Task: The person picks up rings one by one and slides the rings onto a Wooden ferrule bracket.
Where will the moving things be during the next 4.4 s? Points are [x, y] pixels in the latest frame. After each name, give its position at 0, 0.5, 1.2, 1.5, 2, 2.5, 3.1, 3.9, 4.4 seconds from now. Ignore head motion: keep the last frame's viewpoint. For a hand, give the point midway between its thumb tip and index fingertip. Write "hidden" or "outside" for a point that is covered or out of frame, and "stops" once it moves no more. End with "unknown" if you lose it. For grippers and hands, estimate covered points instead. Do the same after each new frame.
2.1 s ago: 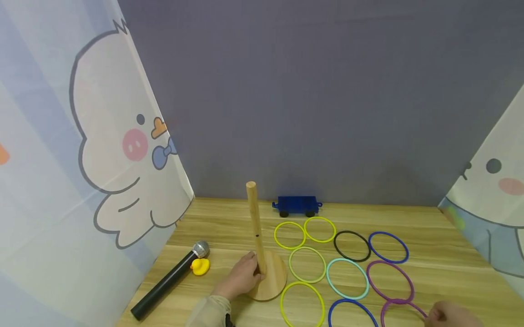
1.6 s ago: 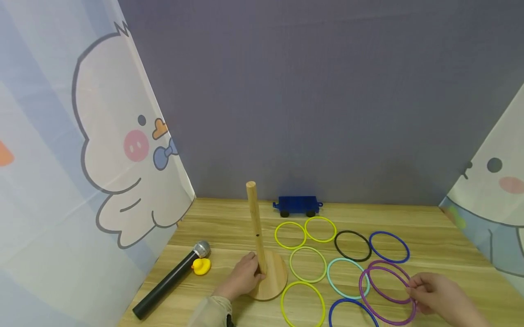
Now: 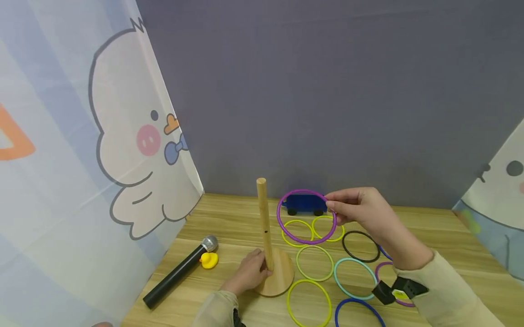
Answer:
purple plastic ring: [306, 217] [284, 197] [276, 213] [277, 229] [278, 249] [274, 264] [270, 269] stops
left hand: [270, 274] [270, 274] [270, 274] [269, 276] [264, 274] [259, 281] stops
right hand: [329, 205] [307, 186] [297, 205] [296, 223] [295, 244] [288, 261] [289, 266] [336, 287] [366, 311]

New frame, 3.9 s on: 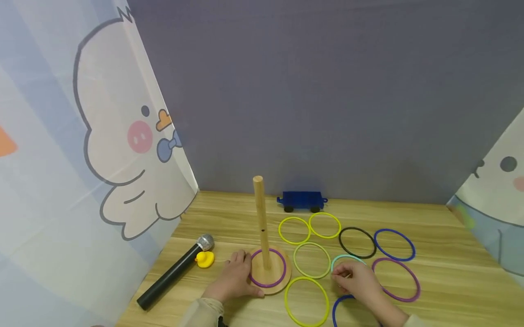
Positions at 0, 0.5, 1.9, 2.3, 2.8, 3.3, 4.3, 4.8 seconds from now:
blue plastic ring: [356, 314] [356, 314] [345, 291] [331, 276] [310, 257] [291, 233] [269, 209] [273, 251]
right hand: [334, 285] [364, 309] [364, 287] [349, 270] [327, 246] [313, 218] [291, 203] [290, 244]

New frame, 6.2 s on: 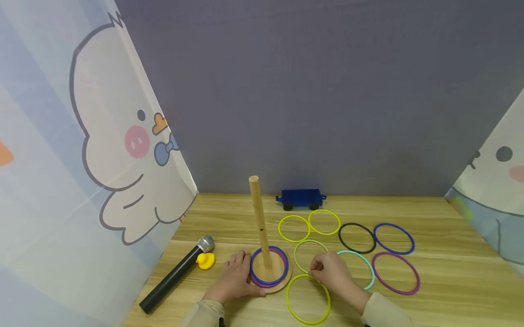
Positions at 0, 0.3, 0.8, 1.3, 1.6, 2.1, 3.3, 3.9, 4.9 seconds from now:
yellow plastic ring: [308, 299] [308, 299] [312, 302] [317, 296] [320, 285] [314, 261] [275, 204] [266, 209] [272, 264]
right hand: [312, 280] [324, 292] [331, 295] [336, 290] [340, 280] [334, 252] [300, 193] [288, 201] [288, 258]

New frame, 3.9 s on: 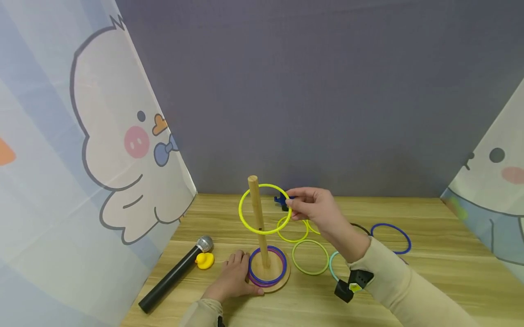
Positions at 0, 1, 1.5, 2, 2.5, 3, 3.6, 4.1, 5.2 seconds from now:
yellow plastic ring: [265, 209] [271, 263] [267, 268] stops
purple plastic ring: [393, 272] [393, 272] [393, 272] [393, 272] [393, 272] [393, 272] [393, 272] [393, 272] [400, 281]
right hand: [286, 201] [287, 257] [286, 262] [312, 265] [355, 267] [398, 272] [424, 278] [425, 282] [425, 291]

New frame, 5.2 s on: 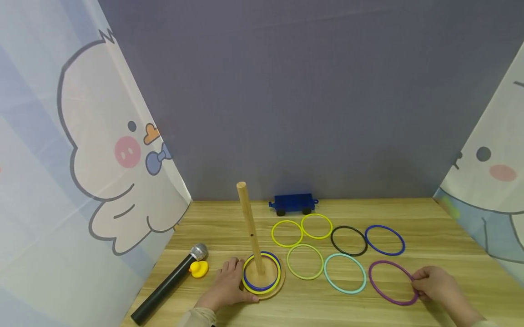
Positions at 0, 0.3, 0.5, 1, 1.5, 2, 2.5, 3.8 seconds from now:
purple plastic ring: [394, 282] [395, 284] [395, 283] [383, 279] [371, 274] [352, 267] [337, 262] [306, 244]

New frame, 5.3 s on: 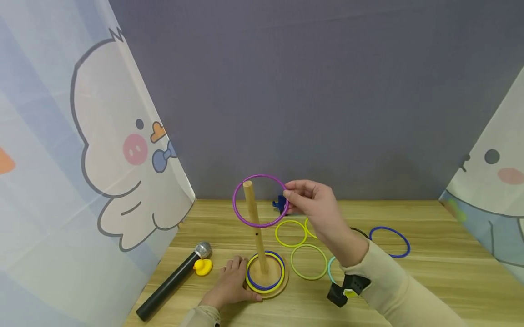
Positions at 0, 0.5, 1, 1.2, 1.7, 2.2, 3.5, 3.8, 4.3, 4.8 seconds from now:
purple plastic ring: [260, 201] [264, 220] [267, 244] [268, 253] [268, 267] [266, 270] stops
right hand: [285, 193] [284, 215] [286, 238] [286, 247] [284, 262] [281, 265] [354, 276] [364, 277] [371, 280] [373, 279]

